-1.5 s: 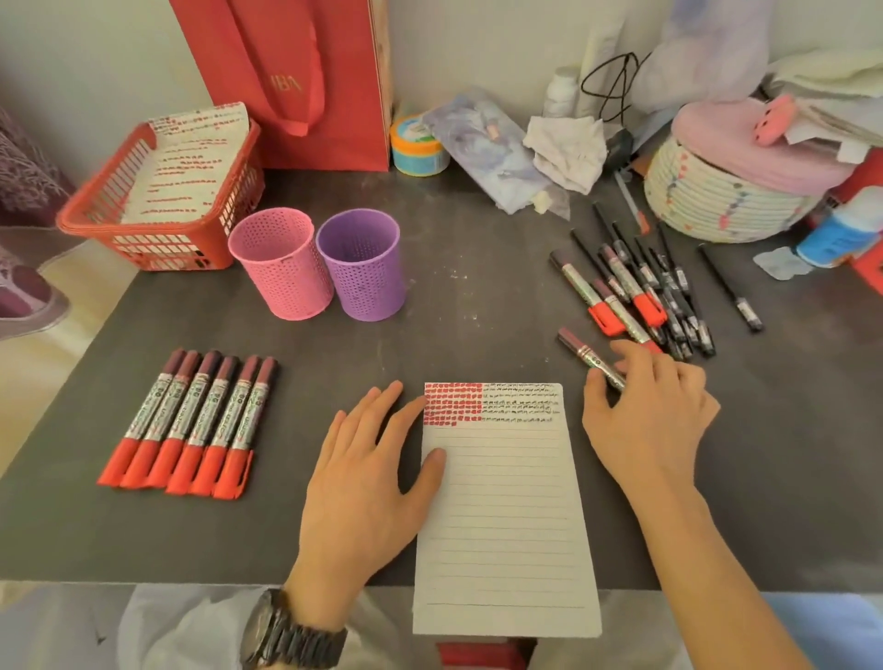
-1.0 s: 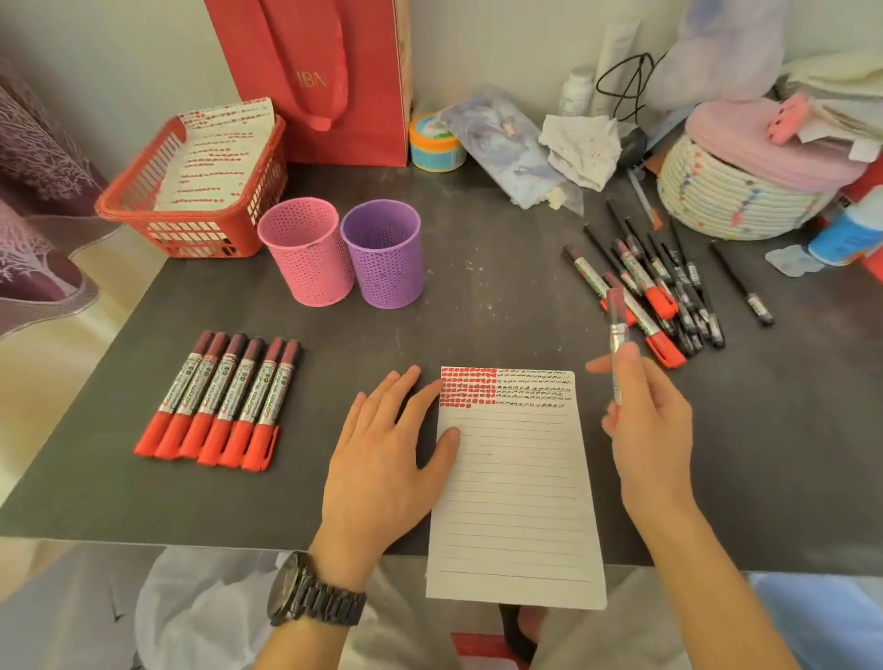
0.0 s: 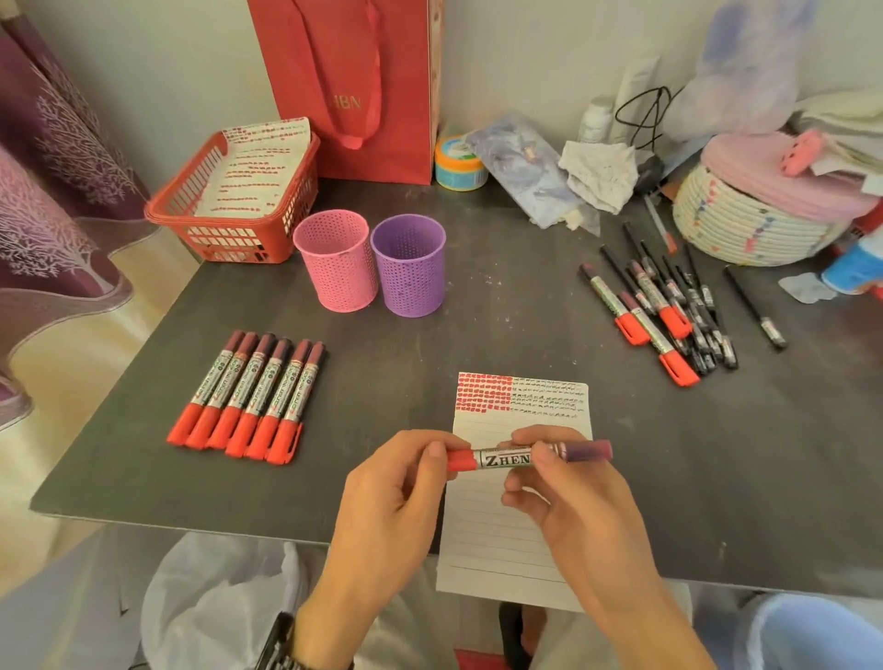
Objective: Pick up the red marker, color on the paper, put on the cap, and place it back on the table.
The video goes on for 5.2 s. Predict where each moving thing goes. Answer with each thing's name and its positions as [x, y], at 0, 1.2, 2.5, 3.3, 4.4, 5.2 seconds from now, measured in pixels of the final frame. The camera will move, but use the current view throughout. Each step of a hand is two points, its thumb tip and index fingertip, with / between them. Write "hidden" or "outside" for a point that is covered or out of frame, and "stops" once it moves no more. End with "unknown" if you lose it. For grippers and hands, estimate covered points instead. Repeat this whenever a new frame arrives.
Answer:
red marker: [521, 457] [622, 400] [558, 387] [554, 389] [578, 377] [608, 491]
red marker cap: [457, 460] hidden [444, 409] [441, 405] [443, 409] [381, 457]
left hand: [435, 432]/[468, 447] [414, 383]/[431, 433] [479, 427]/[461, 397] [474, 423]/[451, 401] [477, 427]/[461, 398] [391, 458]/[382, 458]
right hand: [521, 450]/[507, 440] [685, 364]/[596, 382] [513, 380]/[522, 404] [512, 381]/[523, 405] [532, 358]/[544, 390] [616, 476]/[579, 479]

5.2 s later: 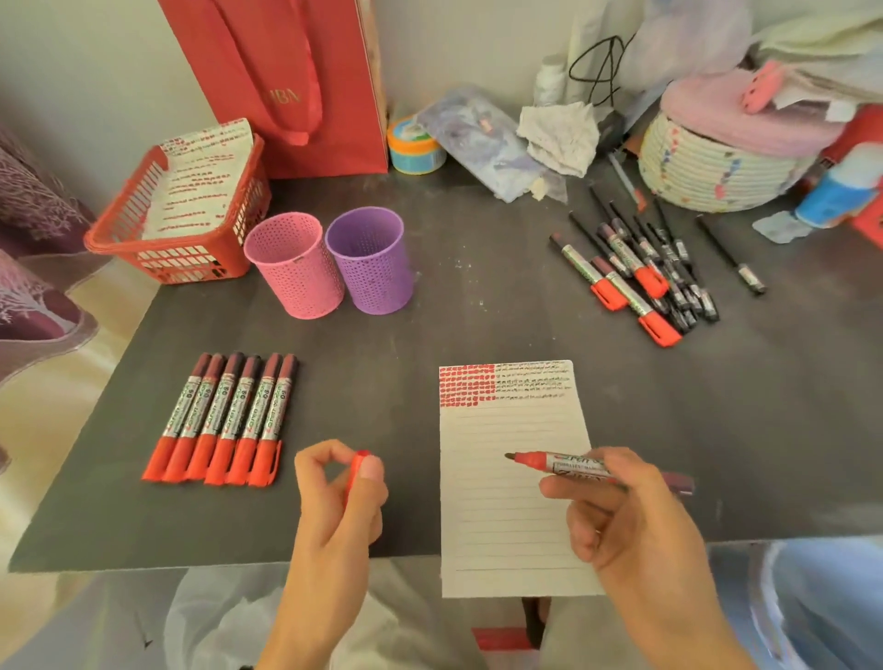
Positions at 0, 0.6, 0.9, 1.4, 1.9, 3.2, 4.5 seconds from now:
red marker: [596, 471] [550, 530] [529, 538] [501, 546] [453, 559] [435, 602] [112, 413]
red marker cap: [359, 470] [407, 538] [424, 548] [420, 551] [392, 521] [408, 566] [89, 470]
left hand: [368, 470]/[362, 470] [432, 550]/[429, 510] [447, 559]/[444, 516] [448, 556]/[454, 529] [416, 516]/[405, 450] [366, 442]/[344, 535] [71, 472]/[74, 464]
right hand: [603, 455]/[567, 463] [569, 493]/[525, 512] [551, 506]/[513, 529] [555, 538]/[516, 495] [472, 587]/[441, 553] [433, 618]/[435, 622] [303, 466]/[319, 381]

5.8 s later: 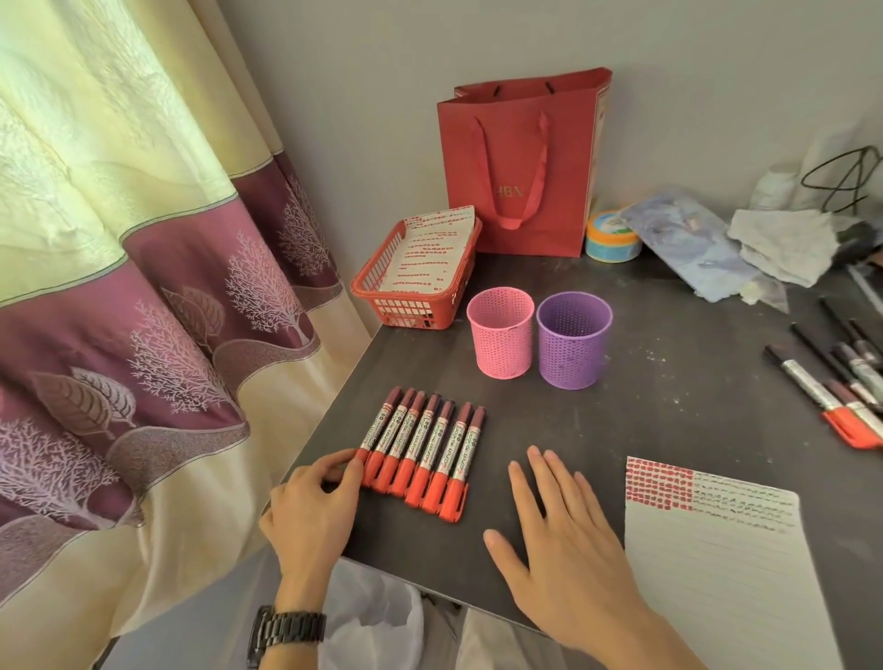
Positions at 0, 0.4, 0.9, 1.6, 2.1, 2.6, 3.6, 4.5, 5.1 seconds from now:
red marker: [861, 410] [861, 410] outside outside outside outside outside outside outside
left hand: [350, 454]/[357, 444] [503, 492]/[507, 459] [648, 533]/[630, 467] [644, 532]/[627, 474] [616, 572]/[613, 535] outside outside outside outside
right hand: [487, 527]/[510, 451] [580, 481]/[558, 469] outside outside outside outside outside outside outside

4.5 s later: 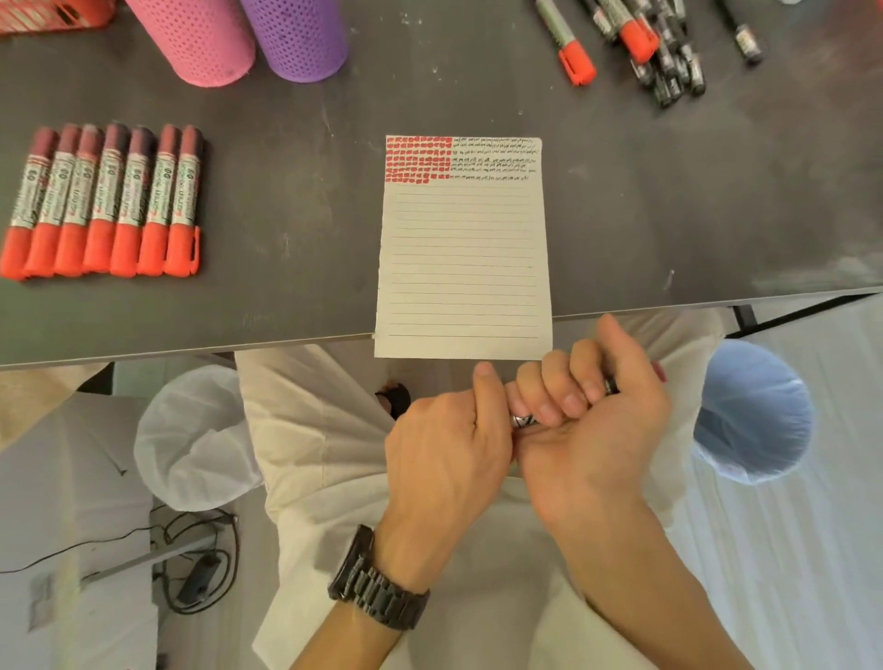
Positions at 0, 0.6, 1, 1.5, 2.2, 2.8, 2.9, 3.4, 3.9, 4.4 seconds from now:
red marker: [559, 407] [652, 374] [623, 247] [531, 132] [527, 161] stops
red marker cap: hidden [452, 407] [342, 172] [400, 205] stops
left hand: [485, 363]/[479, 450] [437, 337]/[433, 436] [400, 193]/[365, 166] [447, 251]/[402, 189] [441, 232]/[407, 178] stops
right hand: [592, 317]/[597, 400] [679, 281]/[709, 360] [713, 198]/[589, 216] [467, 104]/[486, 140] [471, 162]/[487, 185] stops

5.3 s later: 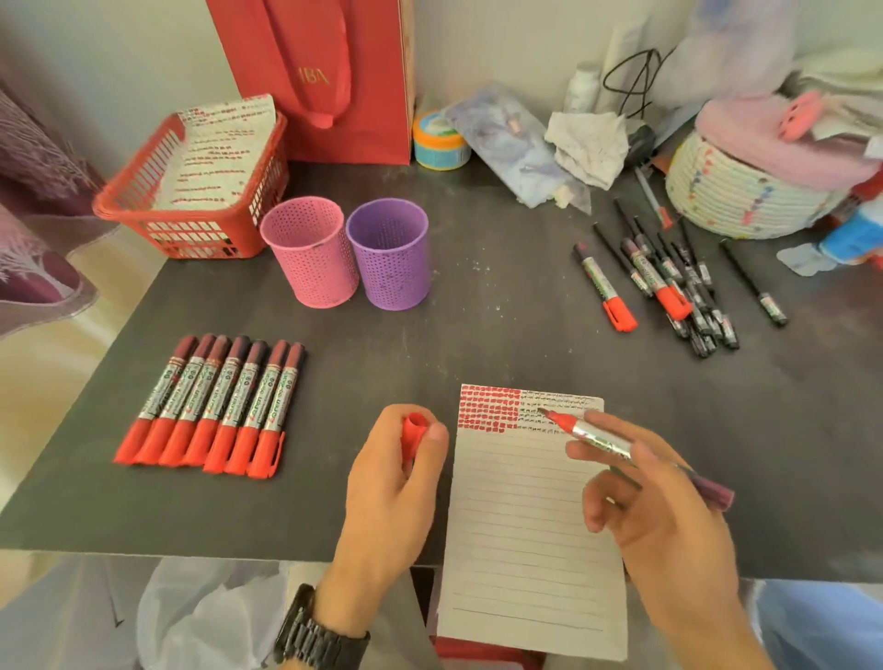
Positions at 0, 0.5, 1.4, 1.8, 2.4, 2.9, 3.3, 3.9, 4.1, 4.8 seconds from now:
red marker: [628, 453] [612, 522] [587, 529] [555, 535] [515, 545] [439, 522] [464, 544] [452, 571] [450, 546] [72, 381]
red marker cap: [414, 435] [412, 485] [435, 510] [457, 521] [459, 520] [397, 487] [444, 510] [403, 503] [390, 501] hidden
left hand: [440, 431]/[444, 438] [443, 490]/[433, 470] [458, 541]/[457, 492] [483, 545]/[478, 500] [483, 544]/[491, 514] [352, 384]/[363, 445] [400, 379]/[390, 461] [382, 403]/[351, 492] [392, 418]/[401, 485] [23, 434]/[43, 425]
right hand: [635, 447]/[587, 421] [623, 513]/[597, 518] [642, 515]/[590, 516] [633, 530]/[572, 513] [533, 540]/[508, 541] [471, 533]/[445, 526] [483, 555]/[460, 547] [460, 551]/[431, 582] [461, 513]/[441, 561] [295, 467]/[316, 389]

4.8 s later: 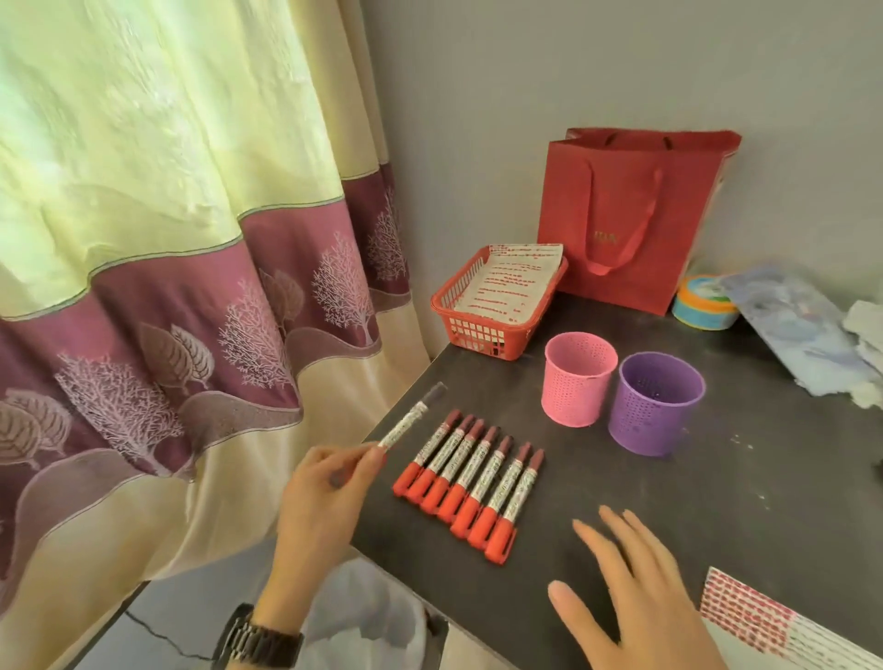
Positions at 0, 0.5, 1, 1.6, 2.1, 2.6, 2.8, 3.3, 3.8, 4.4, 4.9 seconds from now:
red marker: [406, 423] [416, 440] stops
red marker: outside outside outside outside outside [833, 504] [775, 494] [668, 557] [756, 669] outside outside
left hand: [377, 449]/[385, 448] [399, 440]/[400, 445] [399, 441]/[399, 449] [710, 563]/[727, 539] outside [832, 530]/[824, 524] [764, 517]/[776, 505] [661, 604]/[664, 573] [667, 638]/outside outside outside
right hand: [554, 573]/[562, 502] [543, 591]/[558, 510] [541, 589]/[566, 507] outside outside outside outside outside outside outside outside

